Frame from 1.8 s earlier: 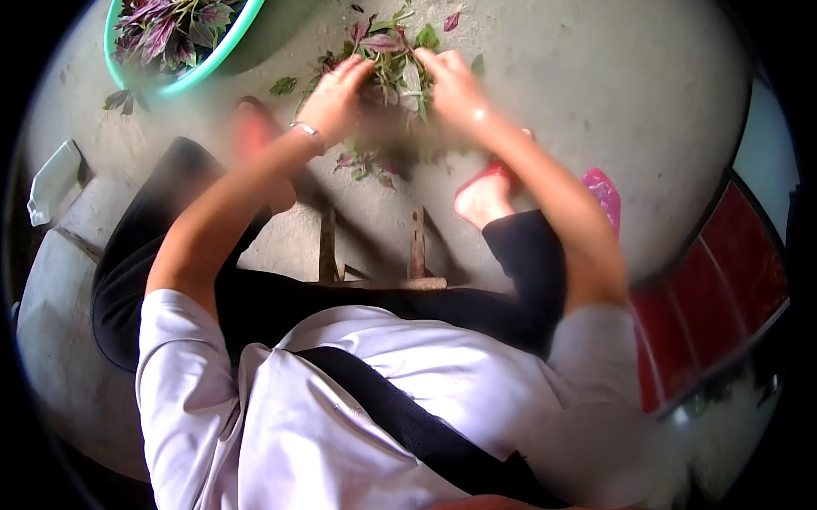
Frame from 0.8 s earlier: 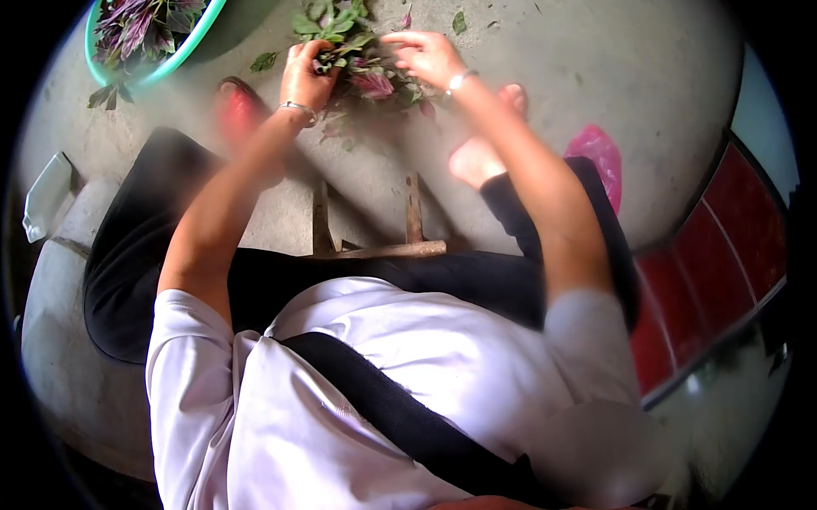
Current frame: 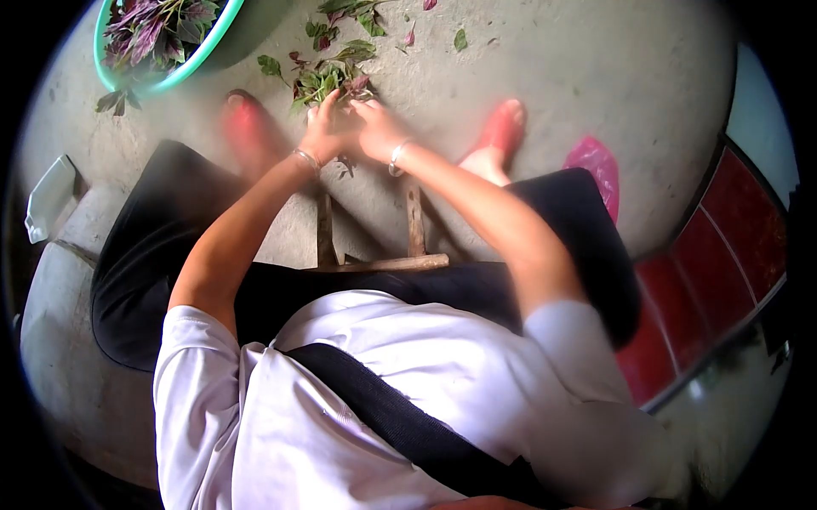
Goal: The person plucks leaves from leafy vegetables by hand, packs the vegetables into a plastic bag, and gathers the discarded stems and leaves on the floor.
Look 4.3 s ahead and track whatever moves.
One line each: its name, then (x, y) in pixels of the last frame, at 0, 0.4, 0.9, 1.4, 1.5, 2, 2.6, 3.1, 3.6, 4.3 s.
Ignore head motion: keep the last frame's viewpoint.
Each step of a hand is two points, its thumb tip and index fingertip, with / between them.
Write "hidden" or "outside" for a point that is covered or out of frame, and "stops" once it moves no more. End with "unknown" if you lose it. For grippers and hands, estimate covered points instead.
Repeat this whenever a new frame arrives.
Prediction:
bunch of green and purple leaves and stems: (334, 97) (325, 87) (298, 94) (296, 97) (300, 95) (313, 113) (320, 128) (323, 131) (331, 140) (331, 132)
left hand: (354, 132)/(340, 89) (335, 102)/(332, 96) (307, 114)/(305, 107) (313, 113)/(279, 104) (313, 115)/(280, 103) (326, 132)/(319, 121) (330, 141)/(322, 129) (329, 142)/(322, 130) (332, 140)/(316, 125) (330, 141)/(322, 130)
right hand: (364, 127)/(352, 104) (383, 77)/(364, 64) (377, 46)/(375, 36) (353, 43)/(334, 25) (340, 78)/(320, 61) (339, 120)/(320, 112) (352, 98)/(337, 89) (331, 110)/(322, 96) (289, 107)/(283, 100) (301, 63)/(297, 61)

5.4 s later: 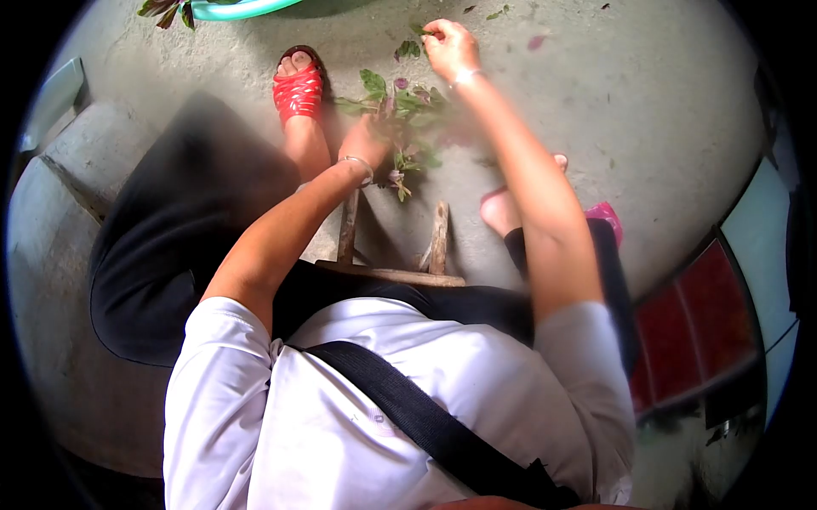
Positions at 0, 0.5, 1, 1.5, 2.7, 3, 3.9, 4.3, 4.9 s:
bunch of green and purple leaves and stems: (393, 122) (393, 124) (392, 124) (402, 121) (401, 120) (399, 117) (392, 125) (393, 136) (312, 201)
left hand: (390, 135)/(378, 124) (388, 136)/(379, 119) (388, 137)/(377, 119) (396, 139)/(385, 118) (394, 133)/(384, 118) (396, 133)/(385, 117) (402, 136)/(391, 123) (400, 147)/(398, 134) (322, 211)/(334, 150)
right hand: (427, 38)/(427, 31) (413, 53)/(411, 21) (410, 68)/(409, 62) (401, 133)/(397, 130) (492, 12)/(493, 1) (467, 28)/(470, 22) (409, 139)/(400, 122) (417, 154)/(398, 137) (489, 156)/(496, 150)

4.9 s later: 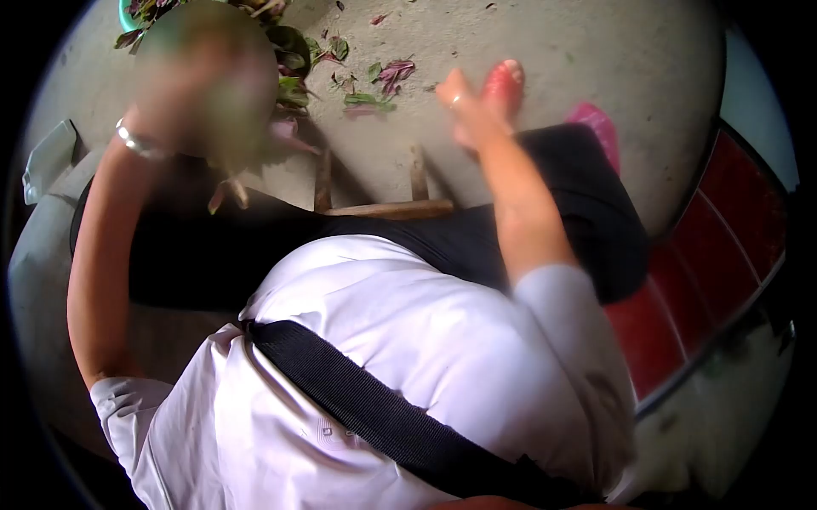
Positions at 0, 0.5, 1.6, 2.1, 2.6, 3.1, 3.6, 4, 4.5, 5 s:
bunch of green and purple leaves and stems: (230, 87) (185, 87) (155, 100) (157, 89) (158, 86) (230, 83) (235, 57) (202, 94) (156, 87) (132, 86)
left hand: (233, 84)/(242, 51) (137, 67)/(172, 49) (105, 79)/(133, 66) (112, 87)/(141, 75) (117, 79)/(149, 65) (227, 79)/(228, 61) (241, 71)/(247, 49) (200, 58)/(212, 36) (98, 67)/(134, 39) (89, 65)/(115, 47)
right hand: (441, 84)/(448, 78) (377, 108)/(376, 108) (325, 62)/(341, 23) (308, 60)/(298, 30) (334, 53)/(325, 50) (278, 61)/(271, 50) (213, 77)/(237, 79) (179, 75)/(194, 76) (358, 67)/(369, 49) (347, 69)/(345, 61)

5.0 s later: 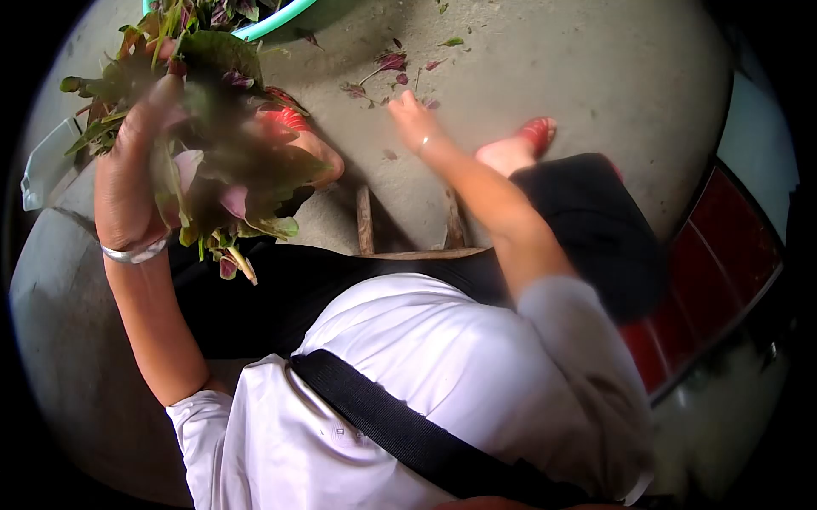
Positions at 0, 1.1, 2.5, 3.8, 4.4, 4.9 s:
bunch of green and purple leaves and stems: (204, 140) (195, 137) (187, 142) (163, 169) (177, 151) (184, 134)
left hand: (139, 104)/(168, 76) (126, 109)/(151, 73) (120, 115)/(147, 78) (106, 133)/(118, 99) (114, 127)/(127, 91) (117, 116)/(147, 70)
right hand: (397, 116)/(396, 107) (381, 98)/(381, 94) (404, 80)/(404, 75) (313, 42)/(312, 30) (429, 43)/(429, 34) (455, 88)/(456, 79)

